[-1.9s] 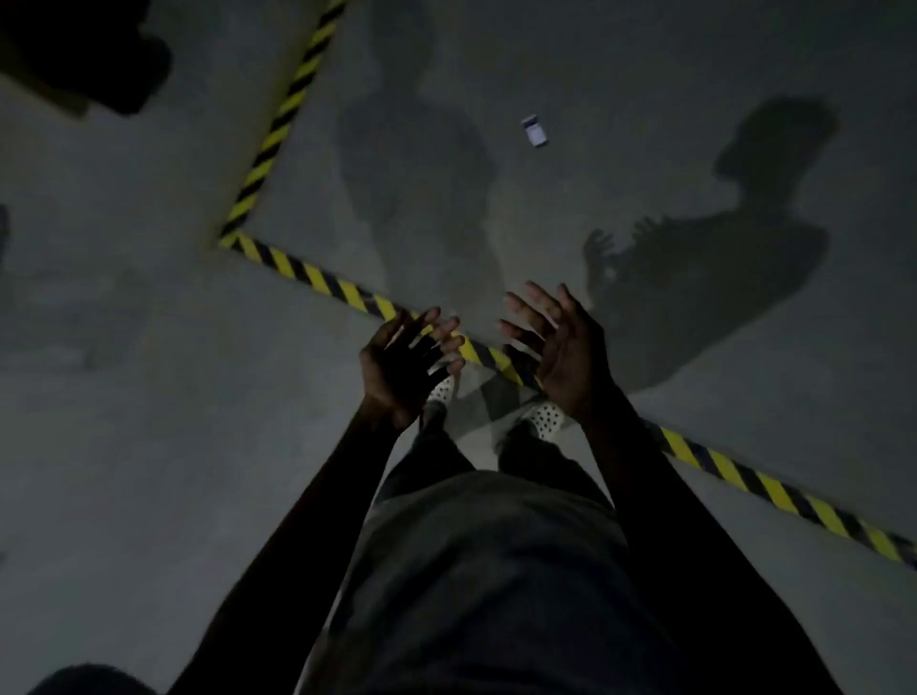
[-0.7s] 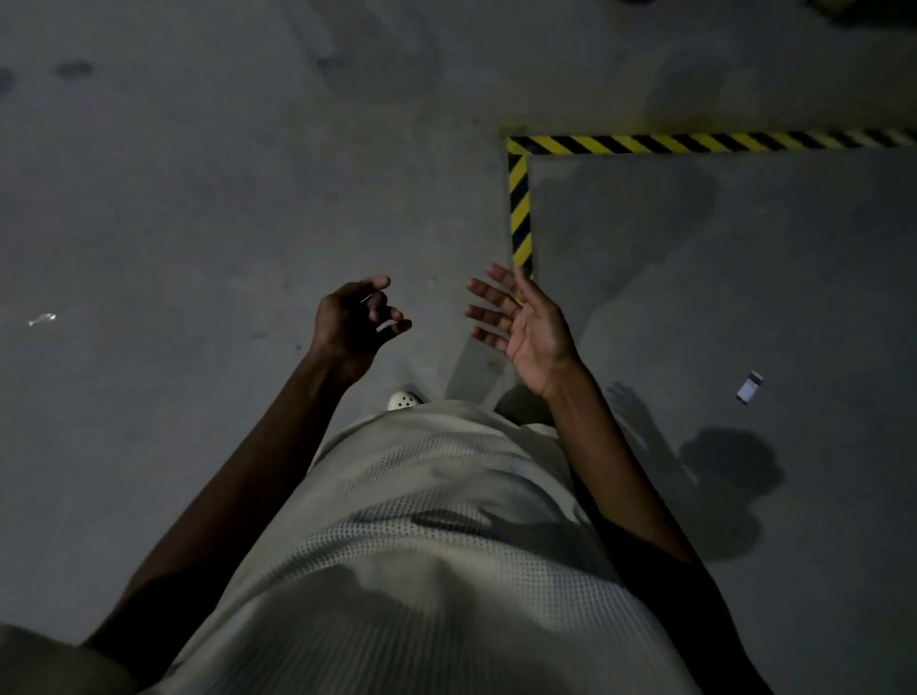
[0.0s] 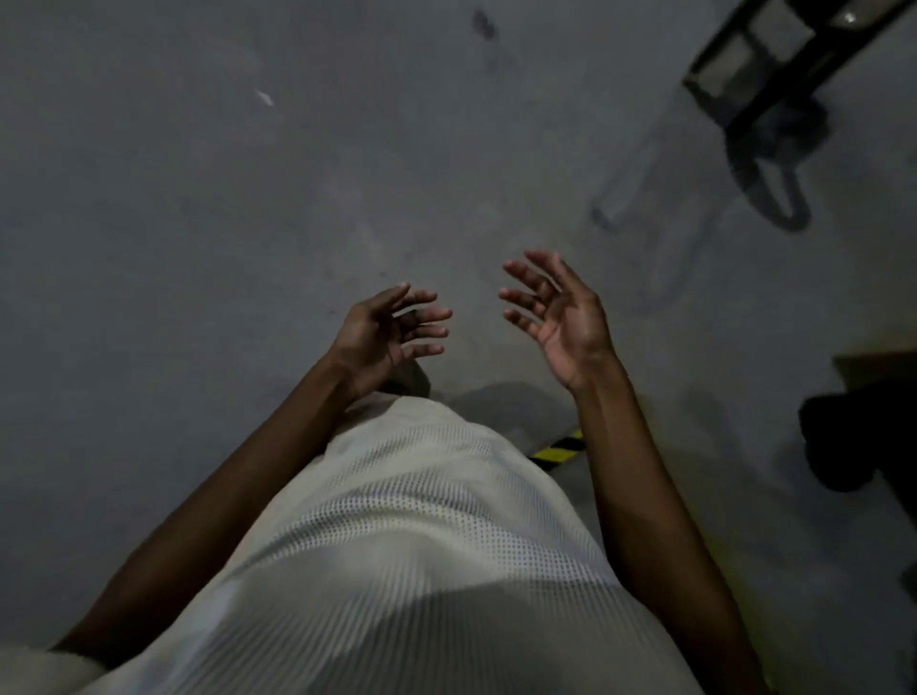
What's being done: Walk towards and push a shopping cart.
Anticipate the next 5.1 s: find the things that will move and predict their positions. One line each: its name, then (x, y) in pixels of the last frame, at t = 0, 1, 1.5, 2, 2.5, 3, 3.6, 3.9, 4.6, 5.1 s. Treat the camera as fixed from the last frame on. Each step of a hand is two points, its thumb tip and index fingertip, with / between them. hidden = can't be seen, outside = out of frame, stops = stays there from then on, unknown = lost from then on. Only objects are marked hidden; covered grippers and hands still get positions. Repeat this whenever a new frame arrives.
left hand: (408, 291)/(434, 301) outside outside outside outside outside outside outside outside outside
right hand: (551, 260)/(524, 255) outside outside outside outside outside outside outside outside outside

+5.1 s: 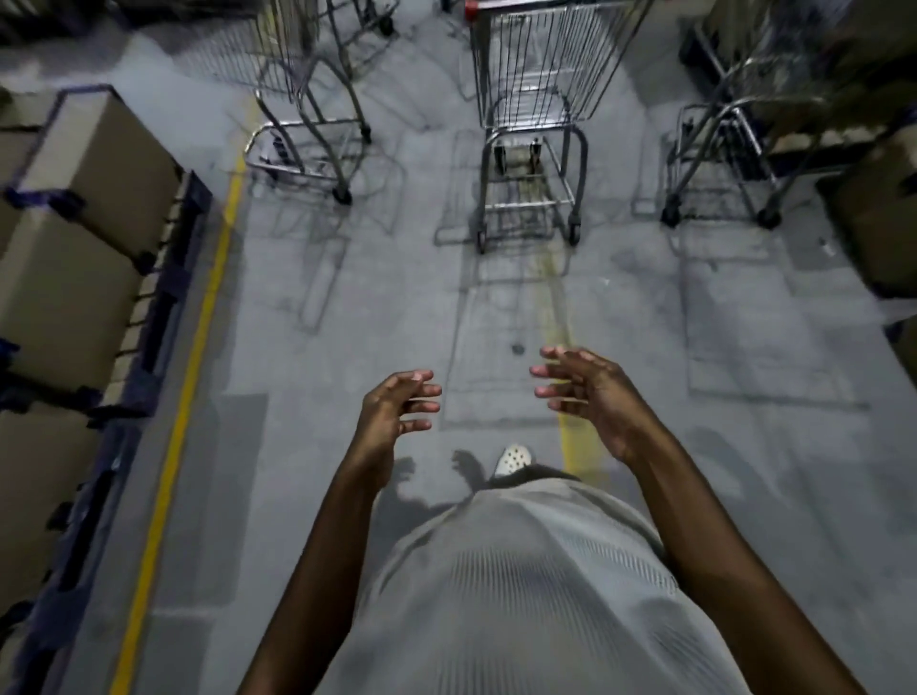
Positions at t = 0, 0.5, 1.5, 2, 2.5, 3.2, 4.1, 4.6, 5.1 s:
wire shopping cart with red corners and chrome handle: (537, 93) (537, 93) (539, 44) (530, 55) (525, 31) (556, 52) (695, 160) (785, 311) (850, 549)
left hand: (416, 378)/(431, 378) (493, 187)/(501, 188) outside outside/(540, 9) outside (561, 4)/(517, 27) (610, 112)/(564, 116) (631, 239)/(597, 216) (662, 381)/(659, 327)
right hand: (559, 352)/(540, 355) (579, 170)/(565, 177) outside outside/(629, 5) outside outside/(638, 17) (666, 136)/(694, 186) (671, 300)/(689, 363) (657, 457)/(654, 534)

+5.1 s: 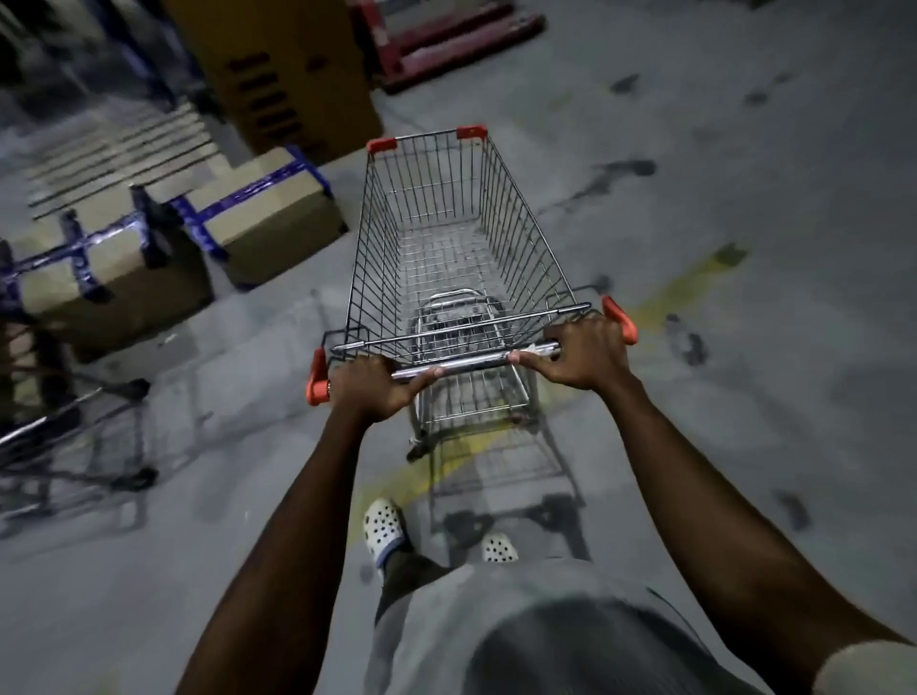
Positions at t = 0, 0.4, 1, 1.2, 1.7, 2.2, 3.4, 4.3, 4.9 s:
wire shopping cart with red corners and chrome handle: (451, 268) (556, 247) (625, 250) (654, 244) (745, 204) (854, 127) outside outside outside
left hand: (441, 374)/(383, 398) (510, 338)/(452, 339) (532, 314)/(488, 296) (554, 295)/(511, 277) (651, 258)/(597, 246) (755, 174)/(705, 164) outside outside outside
right hand: (510, 354)/(547, 344) (582, 347)/(621, 354) (593, 356)/(635, 400) (607, 339)/(647, 387) (710, 295)/(743, 348) (814, 200)/(839, 248) outside outside outside

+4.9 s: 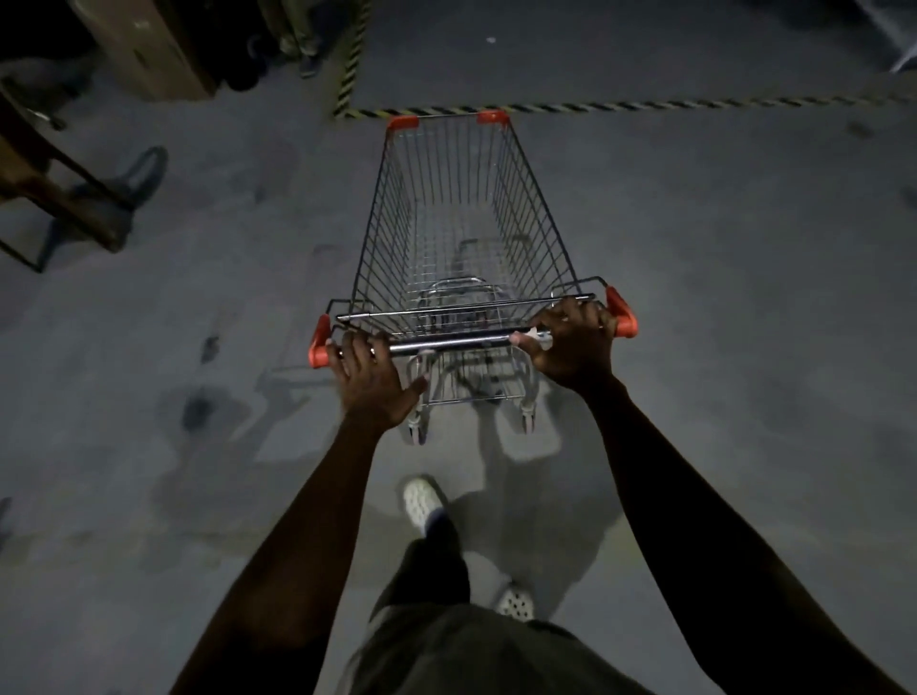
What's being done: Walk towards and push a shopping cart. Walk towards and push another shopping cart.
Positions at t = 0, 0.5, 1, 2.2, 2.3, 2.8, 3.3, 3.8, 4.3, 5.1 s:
wire shopping cart with red corners and chrome handle: (457, 251) (440, 120) (438, 36) outside outside outside outside outside outside outside
left hand: (428, 377)/(377, 342) (406, 205)/(369, 161) (413, 97)/(375, 59) outside unknown
right hand: (517, 331)/(544, 328) (467, 154)/(490, 171) (463, 56)/(483, 69) unknown

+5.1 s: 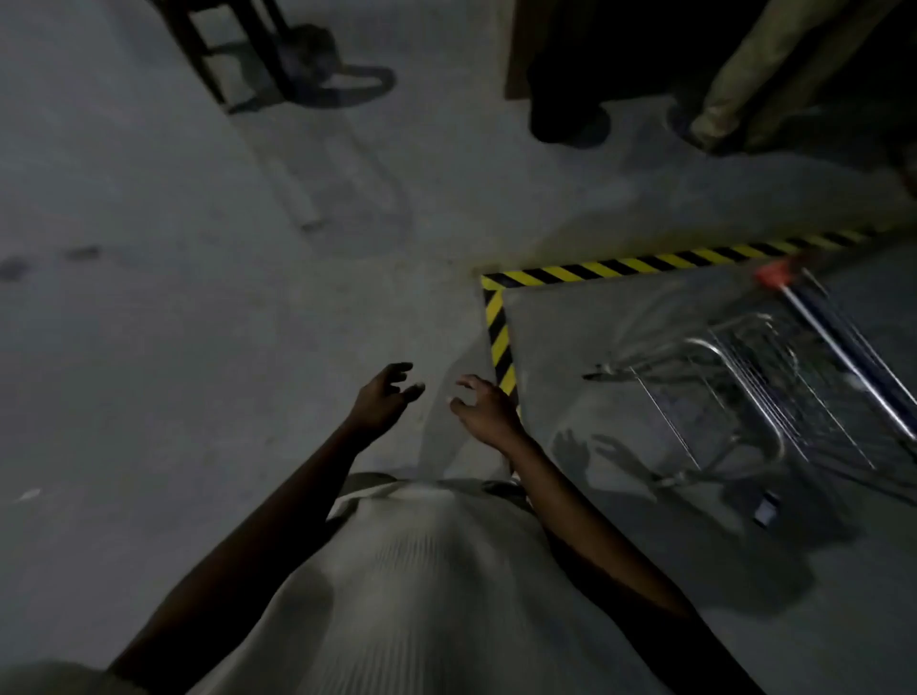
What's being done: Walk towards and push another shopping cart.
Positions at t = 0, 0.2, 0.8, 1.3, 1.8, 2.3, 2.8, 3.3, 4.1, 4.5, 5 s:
left hand: (425, 383)/(412, 367) (302, 373)/(307, 373) outside/(28, 466) outside outside outside outside outside outside outside outside
right hand: (449, 396)/(455, 378) (347, 381)/(349, 378) (41, 390)/(48, 405) outside outside outside outside outside outside outside outside

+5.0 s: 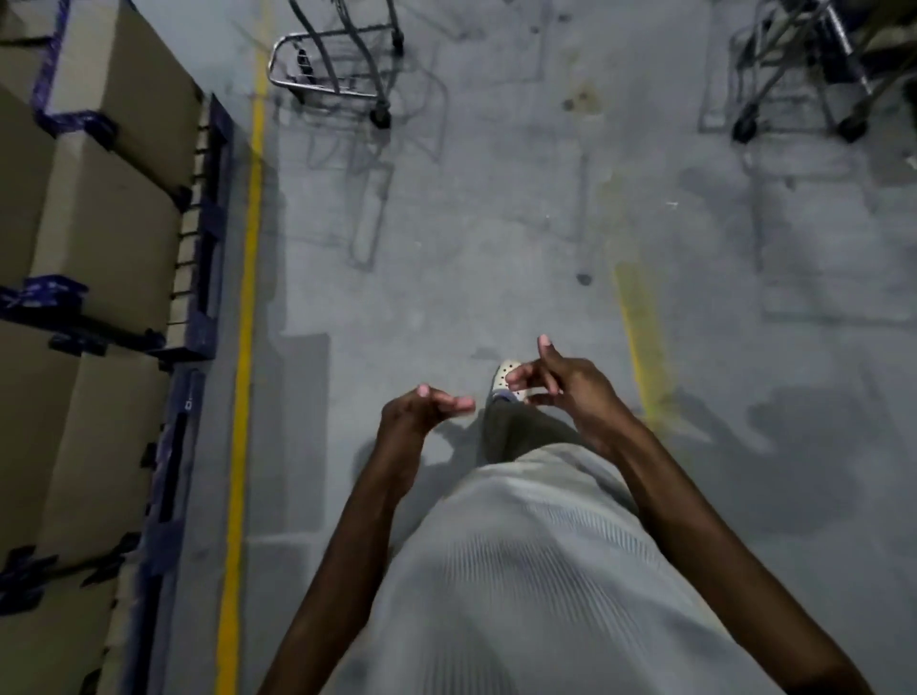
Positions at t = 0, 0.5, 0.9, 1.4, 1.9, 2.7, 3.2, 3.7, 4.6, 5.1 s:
wire shopping cart with red corners and white handle label: (337, 46) (337, 46) (337, 46) (337, 46) (337, 46) outside outside outside outside outside
left hand: (430, 386)/(453, 406) (399, 189)/(409, 144) (371, 23)/outside outside outside outside outside outside outside outside
right hand: (538, 339)/(546, 393) (438, 125)/(429, 117) outside outside outside outside outside outside outside outside

